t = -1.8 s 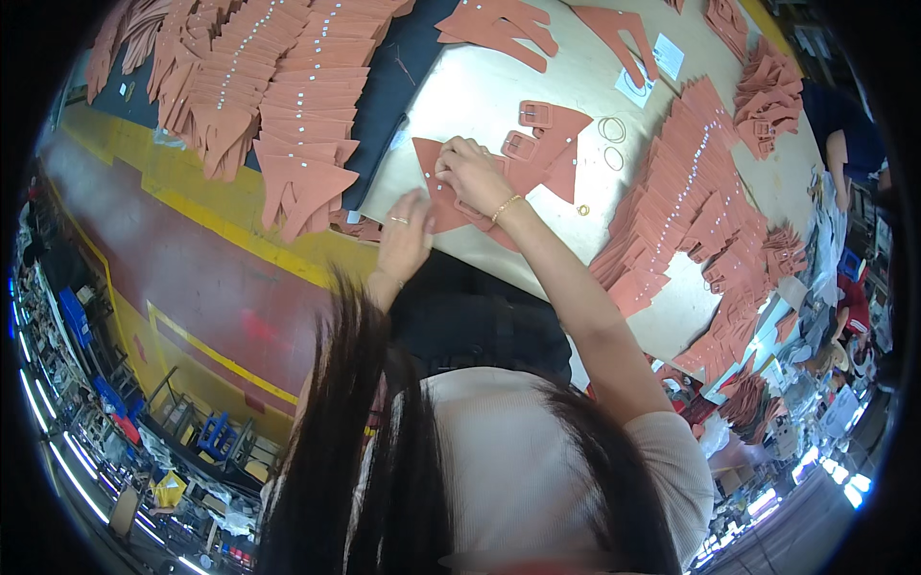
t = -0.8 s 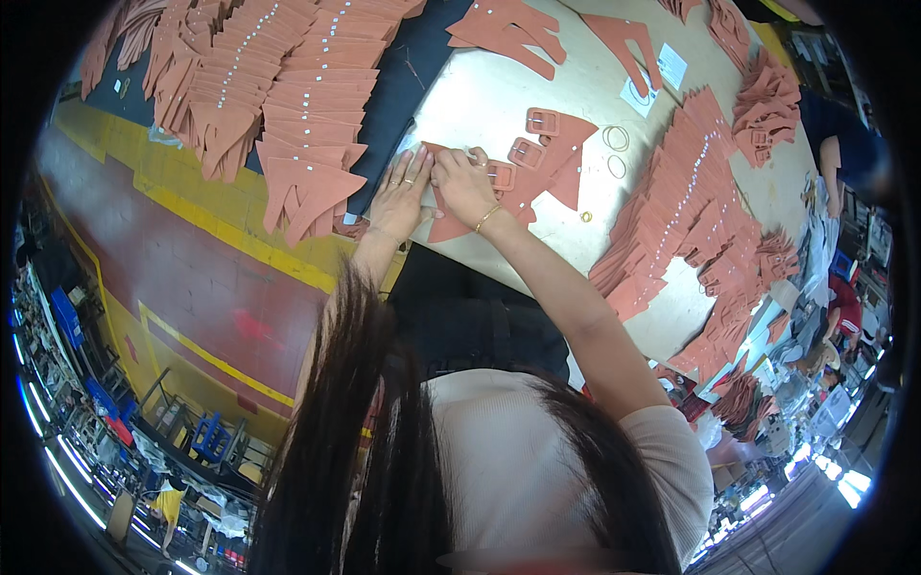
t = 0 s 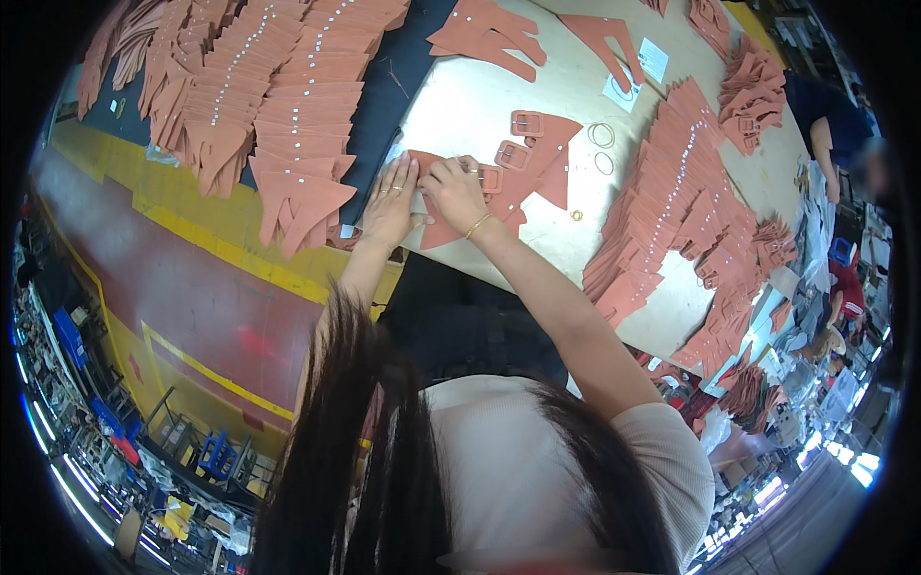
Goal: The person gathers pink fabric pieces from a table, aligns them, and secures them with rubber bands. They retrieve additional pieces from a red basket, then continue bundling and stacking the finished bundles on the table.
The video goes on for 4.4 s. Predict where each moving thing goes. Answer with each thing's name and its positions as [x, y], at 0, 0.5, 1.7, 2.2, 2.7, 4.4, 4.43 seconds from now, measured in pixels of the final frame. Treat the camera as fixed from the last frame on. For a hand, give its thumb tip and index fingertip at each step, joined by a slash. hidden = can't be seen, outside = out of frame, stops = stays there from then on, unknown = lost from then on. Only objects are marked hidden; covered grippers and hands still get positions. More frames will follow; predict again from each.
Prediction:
pink buckled fabric piece: [453, 206] [452, 204] [472, 210] [484, 213] [536, 213] [711, 3] [711, 1]
stack of forked pink pieces: [437, 227] [437, 226] [434, 216] [436, 215] [437, 205] outside outside
left hand: [429, 221]/[413, 161] [428, 221]/[412, 160] [435, 187]/[442, 167] [436, 187]/[446, 171] [412, 207]/[412, 208] [452, 42]/[428, 19] [450, 41]/[424, 18]
right hand: [430, 190]/[425, 183] [433, 200]/[433, 189] [501, 199]/[507, 189] [501, 190]/[500, 171] [537, 226]/[542, 203] [730, 17]/[721, 12] [724, 11]/[715, 5]

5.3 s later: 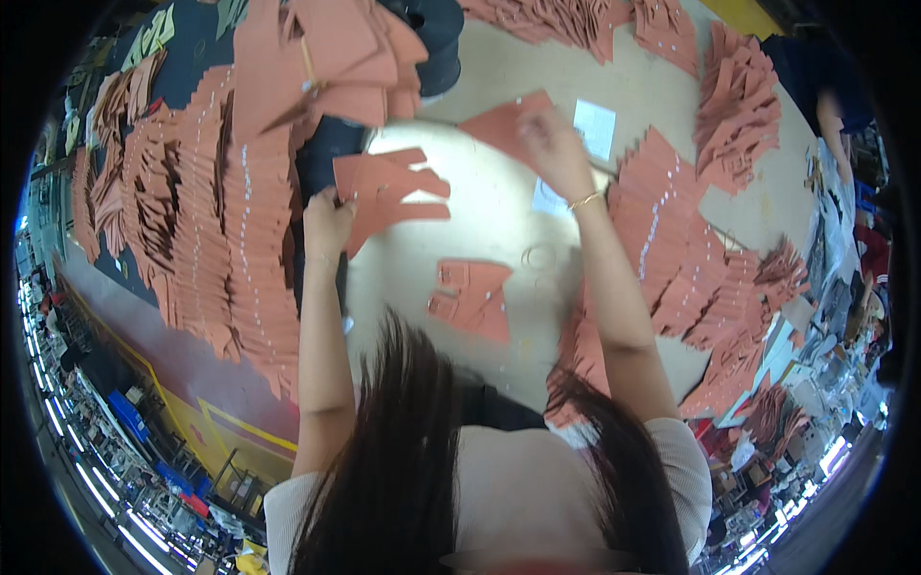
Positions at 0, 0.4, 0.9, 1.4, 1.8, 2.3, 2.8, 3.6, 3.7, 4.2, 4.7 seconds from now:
stack of forked pink pieces: [381, 191] [345, 235] [435, 296] [439, 297] [427, 314] [429, 294] [430, 297] [424, 298] [424, 301] [420, 316] [419, 314]
single forked pink piece: [511, 126] [522, 128] [522, 128] [522, 128] [522, 128] [522, 128] [522, 128] [523, 126] [545, 160] [428, 286] [427, 285]
pink buckled fabric piece: [469, 295] [465, 302] [530, 339] [531, 312] [503, 302] [513, 300] [520, 309] stops
pink buckled fabric piece: [488, 321] [473, 340] [518, 403] [474, 405] stops
left hand: [354, 200]/[340, 197] [341, 263]/[332, 235] [425, 328]/[435, 326] [423, 304]/[403, 285] [413, 316]/[408, 310] [408, 293]/[408, 284] [414, 309]/[394, 301] [399, 298]/[388, 281] [396, 303]/[384, 287] [385, 284]/[377, 278] [391, 287]/[379, 274]
right hand: [529, 133]/[532, 117] [476, 290]/[489, 259] [542, 337]/[557, 325] [555, 301]/[554, 288] [527, 293]/[537, 283] [530, 304]/[548, 291] [548, 234]/[565, 215] [566, 156]/[573, 149] [574, 159]/[573, 142] [441, 245]/[442, 217] [552, 285]/[558, 260]

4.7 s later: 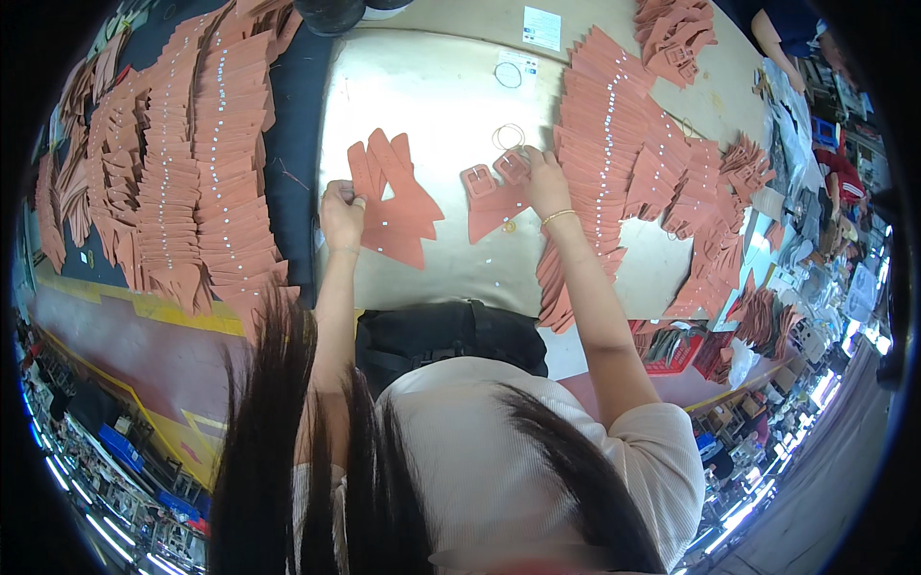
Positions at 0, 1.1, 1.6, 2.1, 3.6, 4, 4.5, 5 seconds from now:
stack of forked pink pieces: [394, 224] [387, 235] [394, 235] [395, 237] [404, 211] [388, 188] [397, 207] [397, 207]
pink buckled fabric piece: [498, 190] [387, 174] [387, 177] [389, 176] [392, 176] [388, 149] [400, 186] [400, 186]
pink buckled fabric piece: [475, 238] [475, 238] [475, 238] [492, 210] [410, 199] [405, 200] stops
left hand: [363, 197]/[350, 186] [352, 189]/[346, 184] [357, 193]/[351, 191] [360, 197]/[354, 195] [407, 231]/[397, 191] [393, 197]/[390, 159] [444, 257]/[467, 230] [516, 391]/[534, 384]
right hand: [524, 175]/[527, 150] [421, 169]/[422, 149] [431, 189]/[436, 173] [516, 197]/[531, 179] [455, 272]/[453, 265] [467, 309]/[468, 312] [448, 364]/[450, 358] [481, 436]/[479, 432]

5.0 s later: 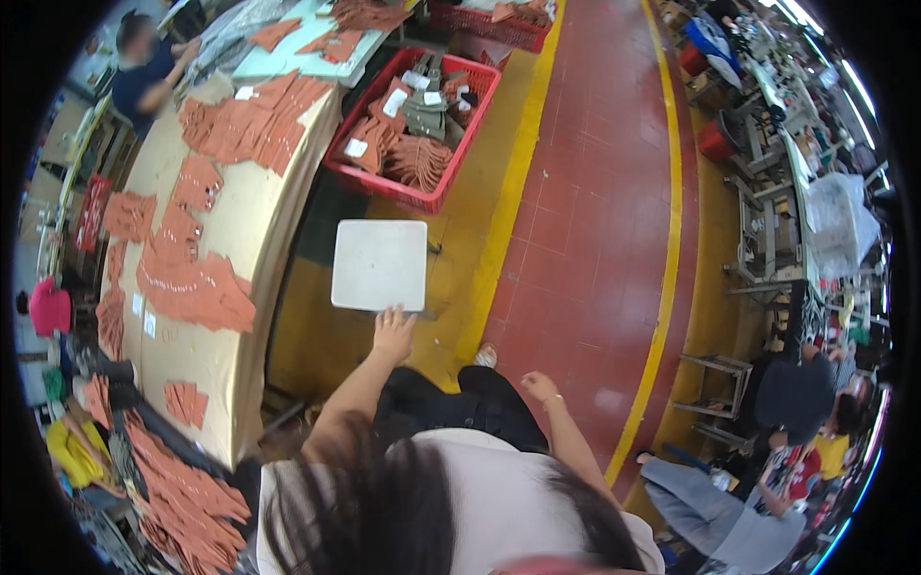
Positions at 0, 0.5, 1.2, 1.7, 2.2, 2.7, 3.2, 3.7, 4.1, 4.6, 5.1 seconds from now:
green buckled bundle with white tag: [422, 76] [422, 76] [422, 76] [422, 76] [423, 78] [455, 58] [487, 106] [492, 106] [486, 104] [477, 79] [473, 99]
forked pink piece with printed back: hidden hidden hidden hidden hidden [412, 80] [412, 80] [413, 71] [439, 33] [452, 19] [463, 13]
left hand: [407, 339]/[410, 313] [410, 313]/[400, 305] [466, 160]/[453, 161] [499, 189]/[491, 200] [503, 176]/[496, 190] [477, 81]/[463, 99] [497, 128]/[493, 137] [498, 127]/[496, 138] [490, 120]/[487, 130] [479, 91]/[478, 99] [475, 104]/[470, 114]
right hand: [522, 381]/[522, 380] [552, 317]/[550, 317] [489, 111]/[488, 117] [431, 98]/[441, 102] [436, 92]/[443, 92] [480, 72]/[471, 77] [428, 99]/[426, 96] [418, 79]/[419, 81] [452, 37]/[440, 40] [464, 21]/[450, 27] [477, 16]/[463, 21]

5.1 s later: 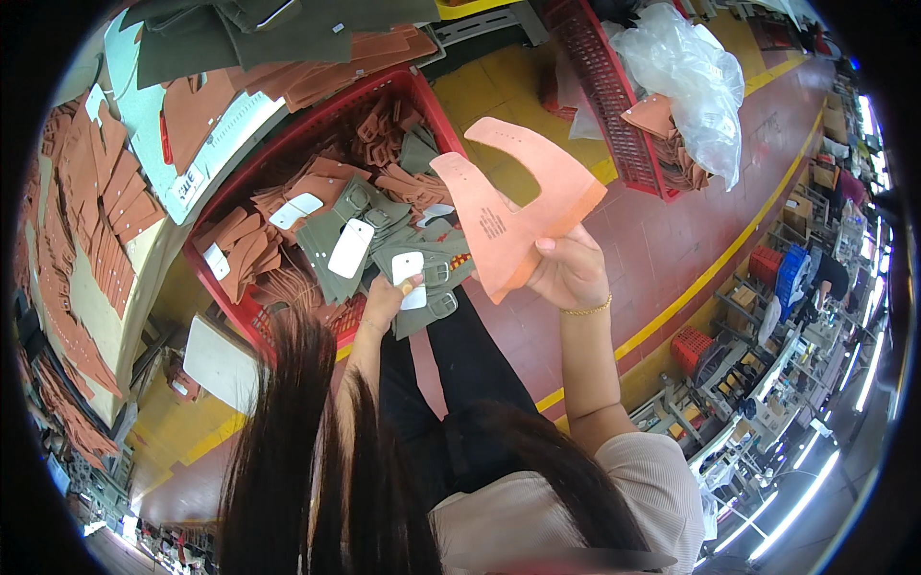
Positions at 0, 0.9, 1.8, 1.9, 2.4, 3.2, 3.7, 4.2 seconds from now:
green buckled bundle with white tag: [420, 279] [415, 251] [408, 230] stops
forked pink piece with printed back: [518, 213] [505, 231] [400, 350] [401, 349] [400, 346] [390, 351] [391, 336] [381, 224]
pink buckled bundle with white tag: [416, 190] [416, 190] [405, 185] [403, 188] [405, 183] [429, 170] [391, 207] [353, 335]
left hand: [421, 278]/[412, 269] [414, 270]/[390, 250] [389, 357]/[393, 344] [391, 356]/[395, 343] [391, 356]/[395, 343] [387, 363]/[391, 350] [372, 339]/[389, 325] [358, 353]/[352, 337]
right hand: [541, 239]/[517, 190] [518, 277]/[500, 238] [429, 193]/[434, 175] [423, 197]/[431, 178] [424, 196]/[423, 157] [454, 178]/[453, 143] [436, 243]/[436, 189] [403, 372]/[398, 368]

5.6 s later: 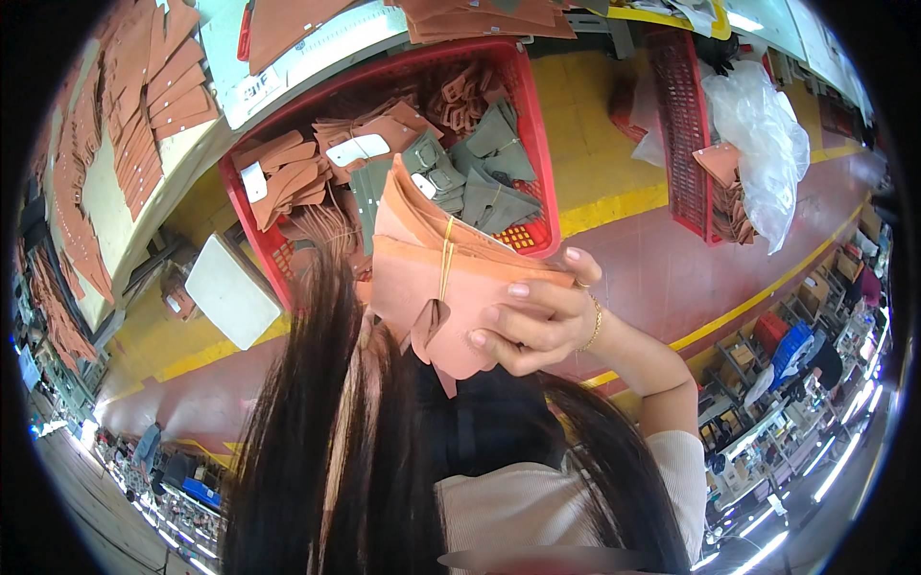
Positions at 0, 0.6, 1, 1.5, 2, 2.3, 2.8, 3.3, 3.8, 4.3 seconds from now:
forked pink piece with printed back: hidden hidden hidden hidden hidden [391, 336] [394, 341] [402, 351] stops
pink buckled bundle with white tag: [453, 280] [469, 291] [469, 291] [466, 290] [460, 266] [467, 224] [480, 210] stops
left hand: [387, 323]/[388, 325] [388, 330]/[388, 333] [387, 333]/[387, 335] [385, 336]/[386, 338] [385, 341]/[385, 343] [385, 342]/[383, 346] [385, 346]/[385, 350] [390, 354]/[391, 359] stops
right hand: [484, 335]/[485, 341] [497, 346]/[495, 357] [499, 342]/[493, 357] [500, 340]/[497, 353] [499, 266]/[510, 237] [492, 244]/[494, 220] [478, 104]/[489, 91] [488, 76]/[493, 71] [485, 92]/[492, 74] [473, 103]/[475, 98]

